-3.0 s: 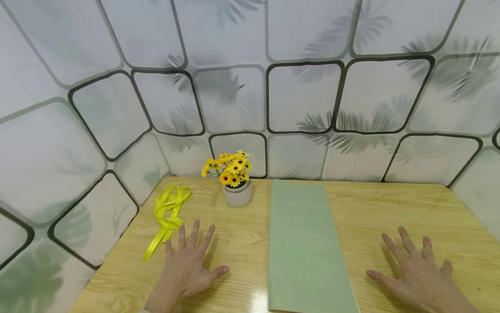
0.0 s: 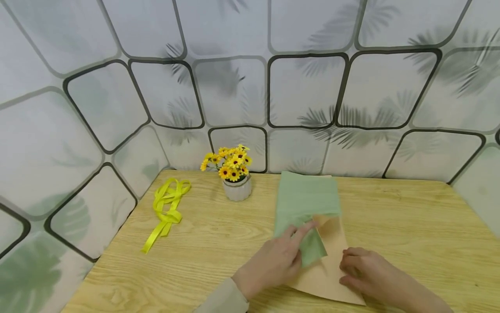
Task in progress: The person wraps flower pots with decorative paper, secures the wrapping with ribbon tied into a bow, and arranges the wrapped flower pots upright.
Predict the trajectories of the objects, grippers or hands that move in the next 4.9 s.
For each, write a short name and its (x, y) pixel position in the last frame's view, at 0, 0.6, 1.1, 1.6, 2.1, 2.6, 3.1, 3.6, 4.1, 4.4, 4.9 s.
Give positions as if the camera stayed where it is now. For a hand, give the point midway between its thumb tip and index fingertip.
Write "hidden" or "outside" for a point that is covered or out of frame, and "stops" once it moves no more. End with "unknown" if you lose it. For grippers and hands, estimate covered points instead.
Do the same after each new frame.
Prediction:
green and peach wrapping paper: (306, 221) (313, 230) (317, 233) stops
left hand: (309, 237) (303, 234) (307, 232) (300, 230) (294, 232) (286, 235) (278, 242) (261, 259) (259, 270) (268, 265) (272, 271)
right hand: (338, 276) (350, 278) (362, 279) (373, 280) (383, 282) (389, 280) (392, 279) (398, 280) (398, 281) (394, 276) (392, 277)

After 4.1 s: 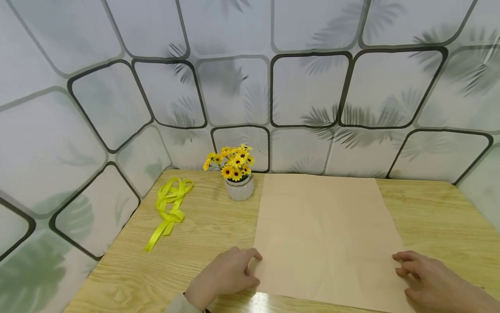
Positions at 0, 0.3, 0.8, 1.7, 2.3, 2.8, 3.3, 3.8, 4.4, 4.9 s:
white pot of yellow flowers: (238, 175) (238, 175) (238, 175) (238, 175) (237, 174) (238, 174) (238, 174) (238, 174) (238, 172) (250, 169)
left hand: (261, 270) (270, 266) (274, 271) (235, 193) (239, 182) (240, 182) (239, 183) (239, 184) (240, 181) (251, 178)

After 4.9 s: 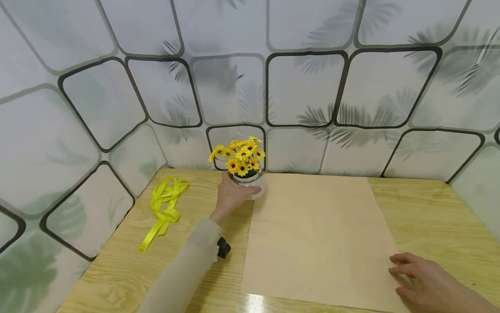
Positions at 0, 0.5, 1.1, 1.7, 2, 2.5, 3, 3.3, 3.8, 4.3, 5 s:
white pot of yellow flowers: (245, 169) (265, 172) (287, 179) (305, 185) (314, 187) (330, 192) (336, 195) (339, 197) (337, 200) stops
left hand: (247, 178) (266, 182) (285, 189) (302, 195) (311, 197) (325, 202) (332, 205) (333, 206) (332, 208) (315, 212) (307, 226)
right hand: (394, 282) (393, 282) (393, 285) (395, 285) (395, 286) (393, 285) (393, 286) (392, 285) (392, 286) (387, 279) (356, 216)

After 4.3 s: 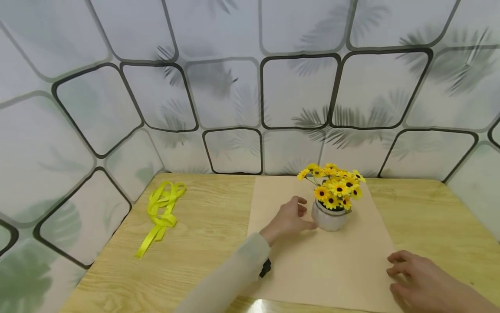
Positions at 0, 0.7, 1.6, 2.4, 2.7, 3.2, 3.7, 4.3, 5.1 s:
white pot of yellow flowers: (333, 201) (333, 201) (333, 202) (339, 198) (344, 197) (347, 195) (351, 194) (352, 196) (355, 202)
left hand: (312, 214) (305, 228) (305, 228) (313, 212) (318, 207) (323, 207) (324, 203) (322, 197) (327, 198)
right hand: (386, 280) (353, 217) (333, 205) (341, 202) (345, 201) (347, 201) (349, 197) (348, 198) (350, 204)

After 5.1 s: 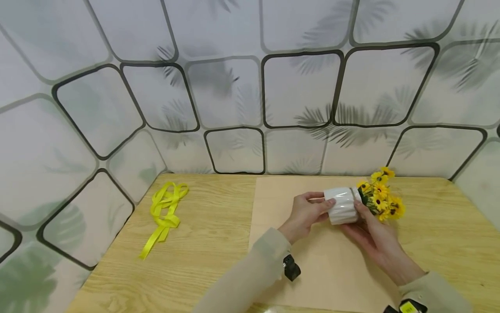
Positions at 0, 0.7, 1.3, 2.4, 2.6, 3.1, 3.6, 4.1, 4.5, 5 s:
green and peach wrapping paper: (318, 237) (318, 237) (318, 237) (318, 237) (318, 237) (318, 237) (314, 237) (314, 237) (313, 237) (297, 236)
white pot of yellow flowers: (359, 202) (364, 206) (364, 207) (360, 207) (361, 207) (359, 207) (360, 207) (361, 209) (360, 209) (342, 207)
left hand: (330, 197) (336, 198) (336, 200) (336, 200) (334, 202) (260, 217) (254, 214) (253, 214) (252, 215) (237, 213)
right hand: (355, 204) (360, 207) (371, 226) (340, 209) (343, 211) (343, 212) (344, 216) (348, 217) (346, 217) (327, 213)

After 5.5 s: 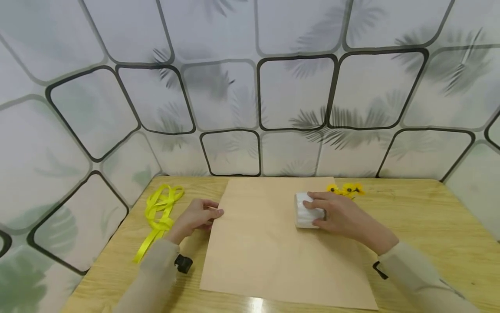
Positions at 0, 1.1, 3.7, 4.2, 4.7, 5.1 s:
green and peach wrapping paper: (282, 236) (275, 232) (290, 225) (288, 226) (285, 228) (290, 227)
white pot of yellow flowers: (326, 208) (316, 207) stops
left hand: (222, 209) (247, 173) (282, 188) unknown
right hand: (309, 213) (297, 213) (298, 215) (298, 214) (298, 214) (307, 200)

